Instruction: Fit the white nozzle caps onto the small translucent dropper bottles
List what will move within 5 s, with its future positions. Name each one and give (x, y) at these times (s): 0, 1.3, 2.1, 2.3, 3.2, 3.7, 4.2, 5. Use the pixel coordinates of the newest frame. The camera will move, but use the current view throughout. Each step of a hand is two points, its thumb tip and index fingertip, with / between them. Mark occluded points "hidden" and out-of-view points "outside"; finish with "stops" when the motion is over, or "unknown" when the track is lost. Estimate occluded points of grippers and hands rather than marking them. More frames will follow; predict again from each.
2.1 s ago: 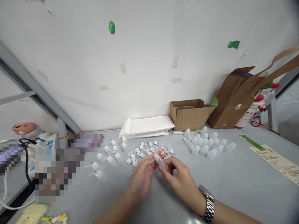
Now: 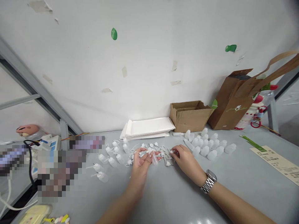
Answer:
small translucent dropper bottle: (154, 158) (155, 157) (163, 162) (162, 163) (159, 165) (159, 165) (158, 165) (155, 162)
white nozzle cap: (171, 152) (169, 149) (167, 154) (166, 156) (165, 161) (165, 161) (165, 162) (161, 160)
left hand: (153, 151)/(146, 151) (161, 157)/(151, 157) (168, 166)/(157, 163) (168, 166)/(158, 163) (163, 167)/(160, 163) (161, 167)/(160, 163) (160, 166)/(156, 158) (160, 170)/(158, 157)
right hand: (173, 152)/(171, 153) (171, 151)/(167, 147) (168, 153)/(164, 153) (166, 155)/(163, 156) (167, 161)/(164, 160) (167, 162)/(162, 160) (168, 163)/(163, 161) (164, 161)/(166, 171)

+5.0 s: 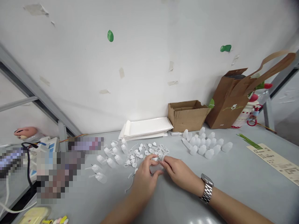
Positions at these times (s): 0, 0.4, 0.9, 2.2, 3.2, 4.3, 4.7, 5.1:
small translucent dropper bottle: (154, 162) (158, 162) (158, 162) (159, 164) stops
left hand: (159, 170)/(157, 157) (158, 164)/(156, 152) (158, 164)/(156, 153) (160, 166)/(158, 154) stops
right hand: (162, 161)/(165, 170) (169, 145)/(171, 152) (168, 148)/(172, 156) (167, 150)/(171, 160) stops

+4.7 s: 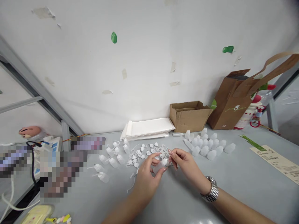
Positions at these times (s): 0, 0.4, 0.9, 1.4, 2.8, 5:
small translucent dropper bottle: (161, 165) (161, 165) (161, 165) (161, 165) (161, 166) (91, 178)
white nozzle cap: (164, 162) (164, 162) (164, 162) (164, 162) (165, 163) (88, 176)
left hand: (162, 167)/(160, 155) (162, 167)/(160, 155) (162, 167)/(160, 155) (161, 167)/(160, 155) (162, 169)/(161, 157) (94, 184)/(92, 167)
right hand: (169, 150)/(172, 161) (169, 150)/(171, 161) (170, 152)/(172, 162) (171, 151)/(171, 161) (170, 155)/(172, 164) (162, 167)/(163, 173)

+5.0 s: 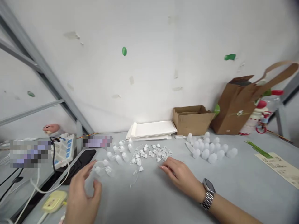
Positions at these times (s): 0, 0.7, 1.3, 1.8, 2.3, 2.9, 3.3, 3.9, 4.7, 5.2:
small translucent dropper bottle: (197, 153) (196, 146) (178, 157) (170, 155) (165, 161) (166, 161) (166, 160) (166, 162) (164, 160) (163, 160)
left hand: (102, 175)/(101, 160) (165, 164)/(168, 158) (158, 156)/(162, 156) (155, 152)/(158, 150) (157, 153)/(157, 146) (160, 154)/(162, 152) (162, 157)/(162, 154) (161, 155)/(158, 149) (160, 154)/(162, 151) (161, 154)/(165, 151)
right hand: (162, 166)/(163, 171) (195, 149)/(194, 153) (178, 159)/(176, 158) (168, 157)/(166, 152) (164, 164)/(164, 168) (164, 164)/(166, 169) (165, 163)/(165, 165) (164, 165)/(164, 165) (163, 164)/(164, 166) (161, 164)/(161, 166)

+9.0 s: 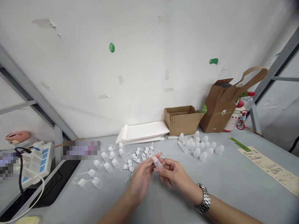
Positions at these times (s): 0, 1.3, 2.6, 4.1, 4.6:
right hand: (155, 168)/(160, 171) (156, 168)/(158, 171) (157, 169)/(158, 166) (156, 172)/(161, 171) (157, 174)/(160, 174)

